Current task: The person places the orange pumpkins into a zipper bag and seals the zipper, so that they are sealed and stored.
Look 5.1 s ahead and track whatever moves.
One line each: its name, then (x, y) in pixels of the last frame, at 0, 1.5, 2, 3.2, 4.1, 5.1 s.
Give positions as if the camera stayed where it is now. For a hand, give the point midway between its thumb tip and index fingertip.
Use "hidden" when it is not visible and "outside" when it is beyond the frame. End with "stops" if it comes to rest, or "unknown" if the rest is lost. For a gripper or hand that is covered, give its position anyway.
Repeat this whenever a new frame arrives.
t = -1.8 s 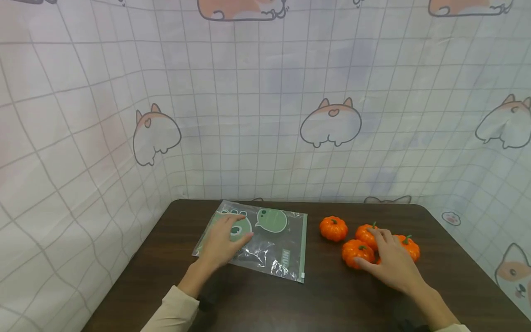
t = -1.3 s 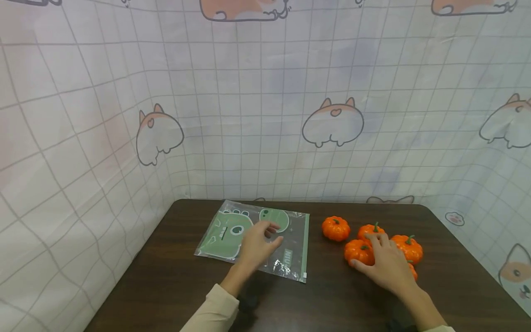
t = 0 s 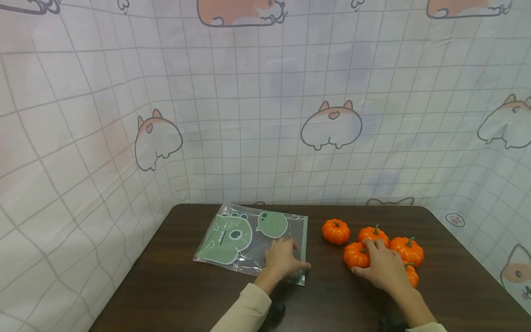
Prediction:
clear zipper bag with green cartoon print: (256, 242) (252, 233) (252, 231) (256, 224) (262, 223) (266, 222)
small orange pumpkin: (358, 256) (333, 242) (322, 236) (309, 235) (300, 238) (299, 243)
left hand: (301, 256) (278, 253) (274, 250) (277, 234) (281, 232) (286, 233)
right hand: (352, 253) (328, 237) (318, 231) (304, 230) (298, 233) (296, 238)

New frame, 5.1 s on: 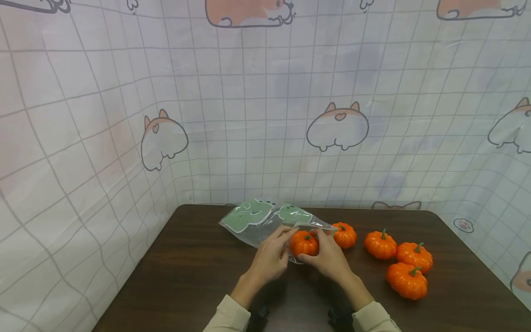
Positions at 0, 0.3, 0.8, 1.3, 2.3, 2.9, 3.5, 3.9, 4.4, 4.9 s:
small orange pumpkin: (304, 245) (304, 248) (303, 249) (298, 248) (287, 246) stops
right hand: (302, 240) (302, 243) (304, 244) (310, 245) (342, 224) (336, 228) (336, 229) (338, 226) (342, 225) (345, 227)

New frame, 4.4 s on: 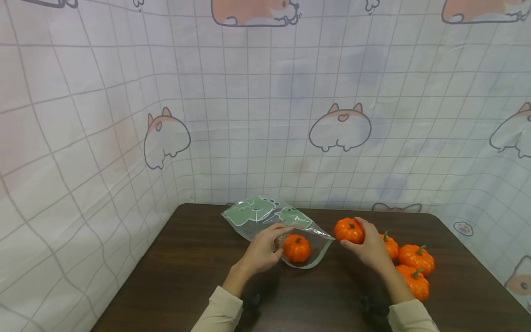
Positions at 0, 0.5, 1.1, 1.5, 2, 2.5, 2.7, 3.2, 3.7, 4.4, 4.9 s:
small orange pumpkin: (349, 232) (353, 235) (352, 232) (344, 234) (333, 241) (317, 253) (311, 260) (302, 261) (299, 256) (299, 252) (297, 250)
right hand: (345, 226) (347, 228) (346, 226) (340, 228) (329, 236) (313, 248) (308, 253) (299, 255) (296, 249) stops

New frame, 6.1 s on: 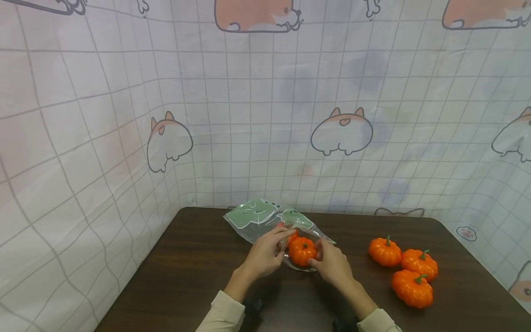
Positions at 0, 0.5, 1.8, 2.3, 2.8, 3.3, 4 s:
small orange pumpkin: (303, 252) (296, 249) (292, 248) stops
small orange pumpkin: (385, 253) (385, 253) (385, 253) (385, 253) (385, 253) (383, 251) (366, 251)
right hand: (309, 251) (303, 251) (340, 229) (371, 225) (379, 230) (377, 236) (359, 241)

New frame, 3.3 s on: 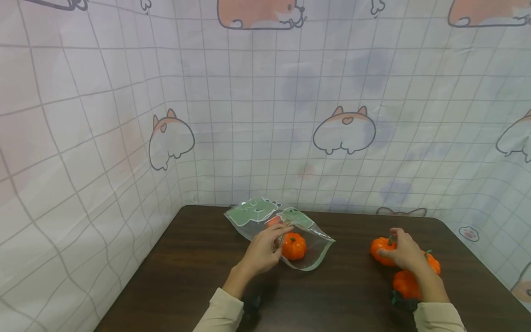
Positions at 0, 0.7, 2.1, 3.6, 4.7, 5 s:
small orange pumpkin: (385, 251) (368, 251) (355, 243) (329, 244) (318, 249) (318, 248)
right hand: (379, 236) (360, 241) (349, 234) (324, 237) (313, 243) (314, 243)

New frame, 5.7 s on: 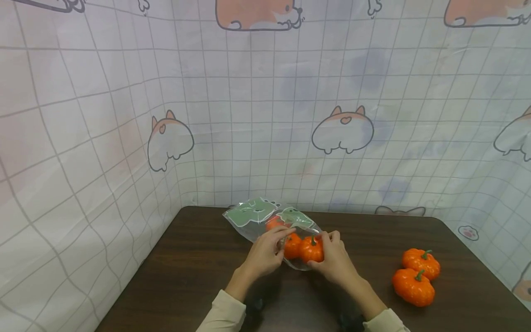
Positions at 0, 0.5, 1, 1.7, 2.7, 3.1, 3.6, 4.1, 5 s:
small orange pumpkin: (312, 250) (309, 251) (310, 253) (309, 252) (305, 242) (302, 240) stops
right hand: (309, 247) (308, 249) (312, 250) (313, 256) (304, 255) (303, 253) (304, 251) (316, 240) (385, 238)

